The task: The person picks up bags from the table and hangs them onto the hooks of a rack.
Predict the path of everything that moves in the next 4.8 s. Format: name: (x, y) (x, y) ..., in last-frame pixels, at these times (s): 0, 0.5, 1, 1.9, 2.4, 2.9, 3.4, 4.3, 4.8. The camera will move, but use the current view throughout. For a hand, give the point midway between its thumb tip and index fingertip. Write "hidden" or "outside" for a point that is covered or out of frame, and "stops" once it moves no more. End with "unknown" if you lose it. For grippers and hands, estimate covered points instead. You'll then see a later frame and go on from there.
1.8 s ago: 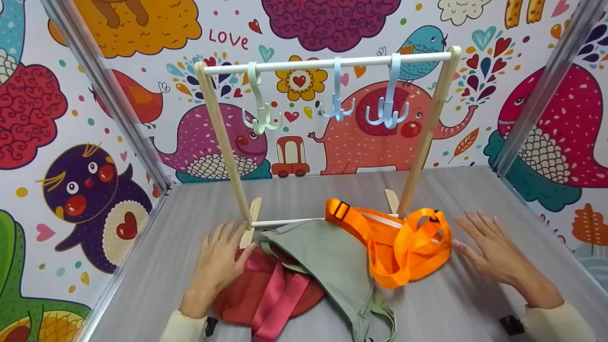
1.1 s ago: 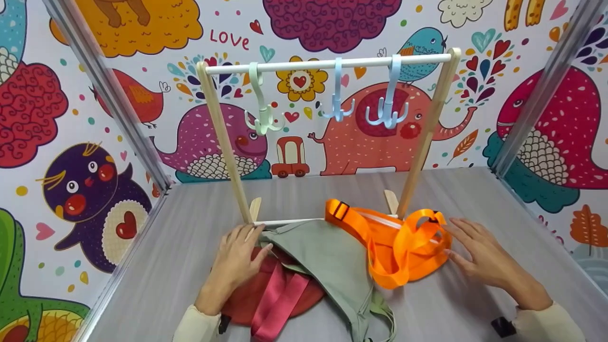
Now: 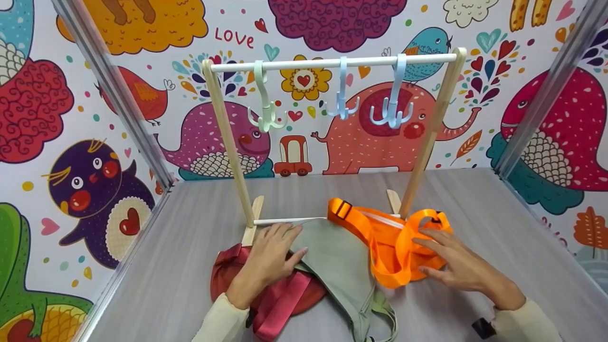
left hand: (304, 243) (323, 244) (339, 248) (372, 262) (388, 270) (385, 273) (381, 265) (375, 258) (378, 251)
right hand: (415, 260) (402, 267) (391, 271) (388, 287) (390, 285) (392, 282) (397, 277) (395, 257) (394, 247)

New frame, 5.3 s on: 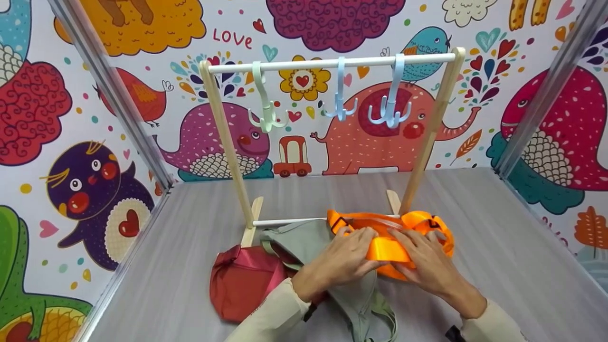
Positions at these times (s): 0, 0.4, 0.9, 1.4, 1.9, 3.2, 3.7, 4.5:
orange waist bag: (397, 246) (396, 246) (396, 246) (397, 250) (398, 253) (400, 252) (402, 253) (405, 256)
left hand: (381, 256) (381, 260) (372, 254) (366, 242) (362, 231) (350, 210) (354, 201) (357, 196)
right hand: (388, 251) (387, 256) (394, 256) (403, 252) (406, 243) (413, 221) (411, 210) (423, 187)

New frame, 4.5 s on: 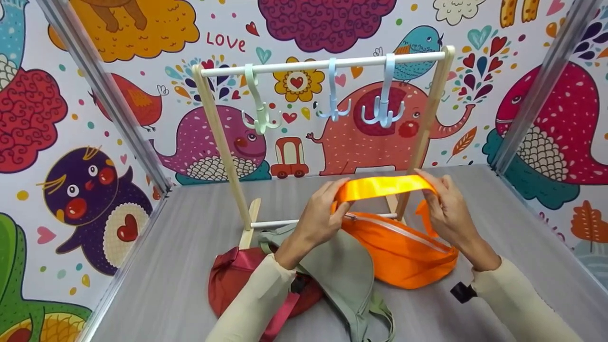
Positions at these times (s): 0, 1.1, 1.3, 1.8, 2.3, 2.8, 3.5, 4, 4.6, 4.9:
left hand: (351, 195) (349, 173) (344, 168) (339, 164) (347, 164) (344, 163) (349, 157) (350, 149) stops
right hand: (418, 185) (420, 162) (422, 163) (432, 156) (423, 156) (423, 159) (425, 143) (422, 142) (416, 135) (415, 134)

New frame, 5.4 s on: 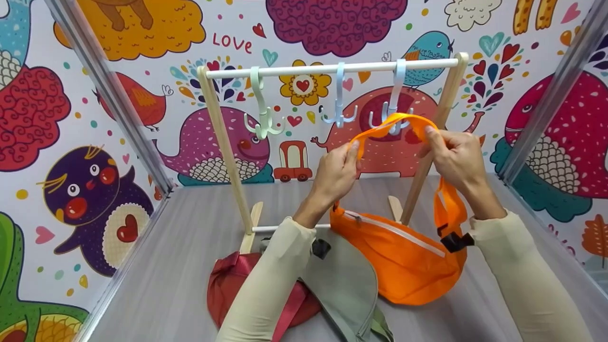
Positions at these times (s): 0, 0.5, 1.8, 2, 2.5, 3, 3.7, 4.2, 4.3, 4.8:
left hand: (359, 157) (363, 161) (367, 169) (368, 169) (369, 170) (372, 175) (377, 177) (375, 176) (375, 176) (368, 177)
right hand: (424, 146) (425, 148) (416, 154) (415, 154) (415, 155) (412, 155) (406, 153) (406, 153) (408, 153) (412, 154)

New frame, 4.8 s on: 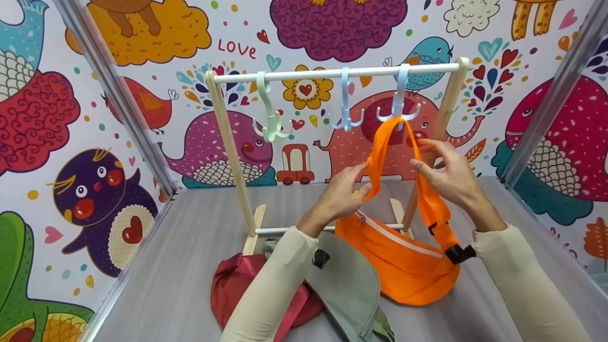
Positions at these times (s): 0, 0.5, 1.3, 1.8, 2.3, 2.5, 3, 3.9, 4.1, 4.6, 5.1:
left hand: (370, 179) (361, 196) (345, 231) (335, 264) (330, 288) (327, 294) (329, 297) (327, 295) stops
right hand: (413, 156) (416, 164) (395, 200) (367, 240) (349, 277) (348, 287) (346, 302) (338, 305) (337, 310) stops

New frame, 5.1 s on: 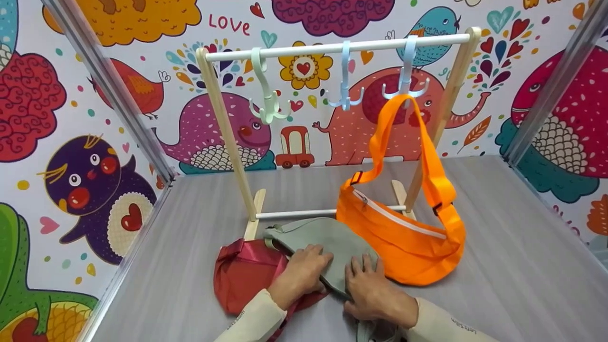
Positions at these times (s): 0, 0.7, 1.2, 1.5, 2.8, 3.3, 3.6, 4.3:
sage green waist bag: (338, 252) (337, 247) (335, 240) (334, 234) (340, 234) (345, 241) (347, 239) (351, 238)
left hand: (325, 279) (326, 277) (332, 268) (335, 261) (324, 260) (324, 268) (325, 272) (322, 274)
right hand: (344, 292) (351, 285) (361, 272) (370, 262) (379, 249) (387, 252) (387, 255) (388, 231)

